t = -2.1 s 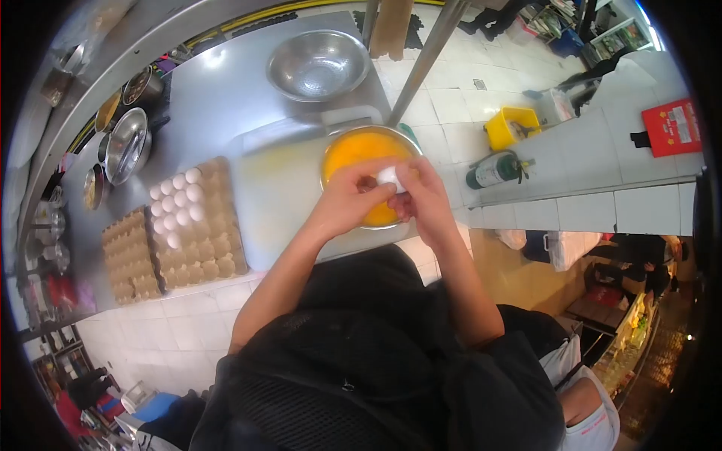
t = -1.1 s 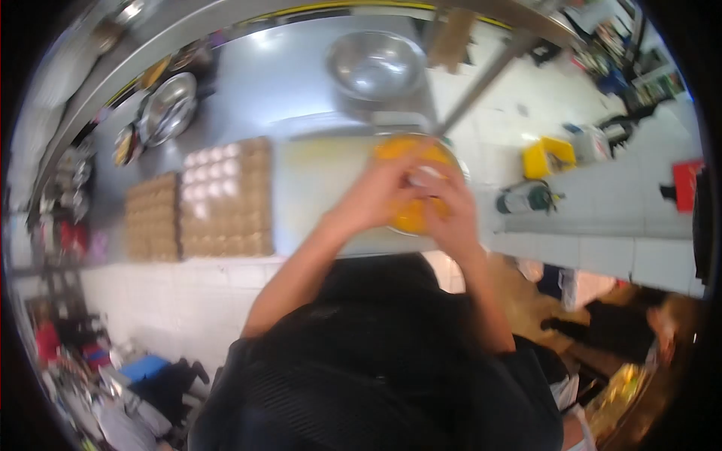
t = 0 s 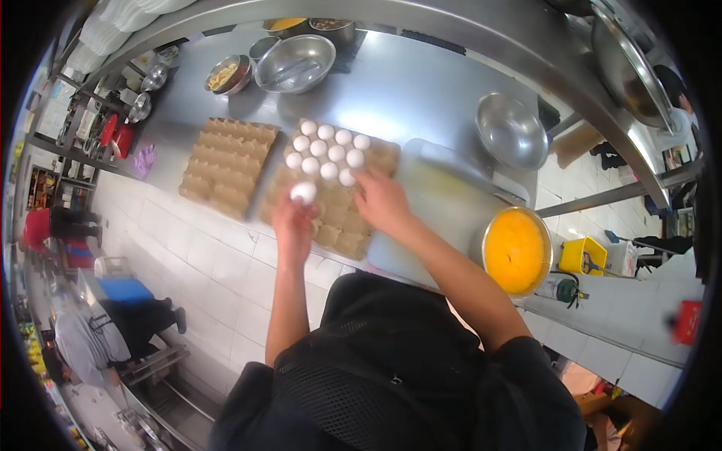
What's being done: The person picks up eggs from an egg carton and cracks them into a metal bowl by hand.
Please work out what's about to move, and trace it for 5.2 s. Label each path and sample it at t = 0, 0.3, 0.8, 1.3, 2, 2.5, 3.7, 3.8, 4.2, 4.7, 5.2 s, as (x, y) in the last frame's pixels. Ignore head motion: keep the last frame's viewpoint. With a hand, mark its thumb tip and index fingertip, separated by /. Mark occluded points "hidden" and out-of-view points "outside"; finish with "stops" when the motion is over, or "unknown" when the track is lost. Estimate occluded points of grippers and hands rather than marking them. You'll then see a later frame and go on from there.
white egg: (302, 194) (309, 198) (486, 229) (527, 261) (535, 259) (548, 261) hidden hidden hidden hidden hidden
white egg: (347, 177) (343, 178) (566, 260) (559, 269) (544, 274) (541, 281) (556, 297) (537, 286) (532, 263) (524, 257) (529, 252)
left hand: (298, 196)/(296, 181) (307, 204)/(308, 180) (483, 240)/(499, 217) (523, 275)/(536, 251) (521, 259)/(543, 249) (544, 267)/(561, 244) (508, 241)/(512, 220) (508, 242)/(512, 221) (538, 270)/(546, 249) (525, 258)/(533, 248) (521, 255)/(530, 245)
right hand: (358, 190)/(356, 172) (343, 183)/(341, 159) (566, 256)/(581, 249) (565, 270)/(570, 259) (544, 263)/(550, 251) (543, 271)/(549, 261) (553, 297)/(574, 286) (537, 293)/(553, 276) (555, 259)/(544, 253) (530, 267)/(540, 250) (536, 263)/(541, 248)

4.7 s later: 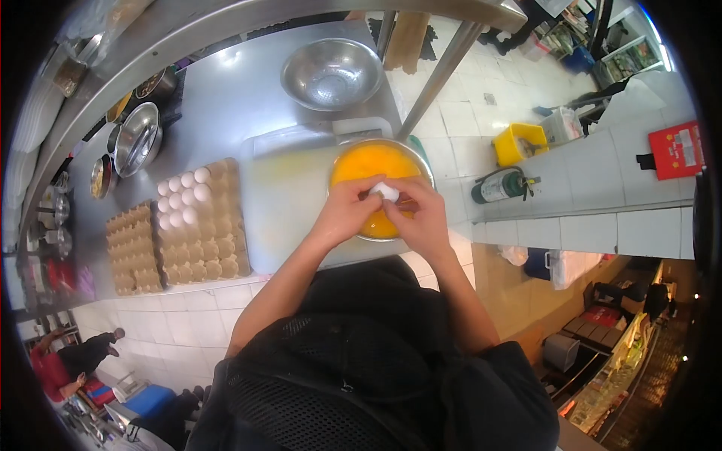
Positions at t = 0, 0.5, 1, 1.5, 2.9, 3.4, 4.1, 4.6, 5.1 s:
white egg: (385, 192) (389, 183) (394, 178) hidden hidden hidden hidden hidden hidden
white egg: (176, 219) (176, 219) (176, 219) (176, 219) (159, 225) (371, 198) (383, 192) (380, 190) (390, 187)
white egg: (190, 214) (190, 214) (190, 214) hidden (193, 210) (473, 220) (411, 207) (404, 199) (420, 197)
left hand: (379, 194)/(389, 177) (369, 194)/(381, 176) (399, 191)/(401, 144) (206, 174)/(207, 164) (159, 227)/(149, 218) (371, 214)/(377, 175) (382, 197)/(390, 175) (375, 191)/(384, 178) (371, 195)/(392, 174)
right hand: (388, 200)/(387, 177) (399, 191)/(395, 172) (396, 197)/(396, 162) (454, 183)/(470, 172) (187, 216)/(179, 194) (450, 218)/(483, 187) (388, 199)/(396, 182) (384, 194)/(389, 181) (403, 192)/(402, 173)

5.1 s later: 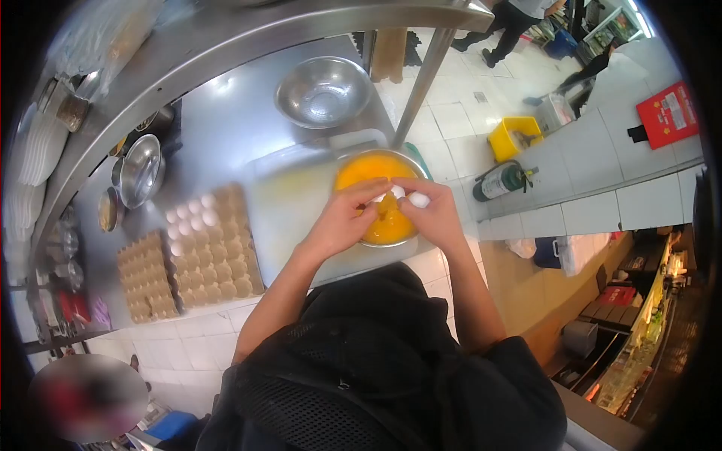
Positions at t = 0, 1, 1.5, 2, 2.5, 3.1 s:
white egg: (419, 200) (457, 183) (461, 210) (408, 184) (392, 192) (394, 187)
left hand: (372, 203)/(389, 181) (444, 164)/(446, 118) (344, 182)/(340, 164) (389, 190)/(387, 158) (387, 196)/(390, 176) (377, 195)/(387, 176)
right hand: (402, 197)/(399, 179) (455, 188)/(459, 171) (450, 218)/(467, 194) (425, 168)/(410, 167) (397, 201)/(398, 182) (400, 196)/(397, 178)

